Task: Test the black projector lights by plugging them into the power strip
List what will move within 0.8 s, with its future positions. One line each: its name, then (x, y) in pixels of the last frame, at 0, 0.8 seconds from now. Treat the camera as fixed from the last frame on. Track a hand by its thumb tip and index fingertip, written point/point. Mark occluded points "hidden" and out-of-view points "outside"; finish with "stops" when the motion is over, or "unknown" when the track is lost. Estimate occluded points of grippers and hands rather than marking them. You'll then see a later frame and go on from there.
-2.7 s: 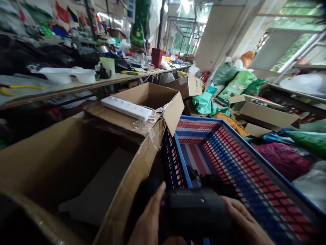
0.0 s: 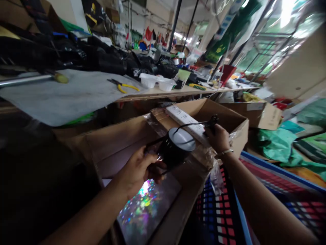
black projector light with power cord: (174, 148) (184, 145)
left hand: (159, 159)/(158, 152) (161, 157)/(161, 146)

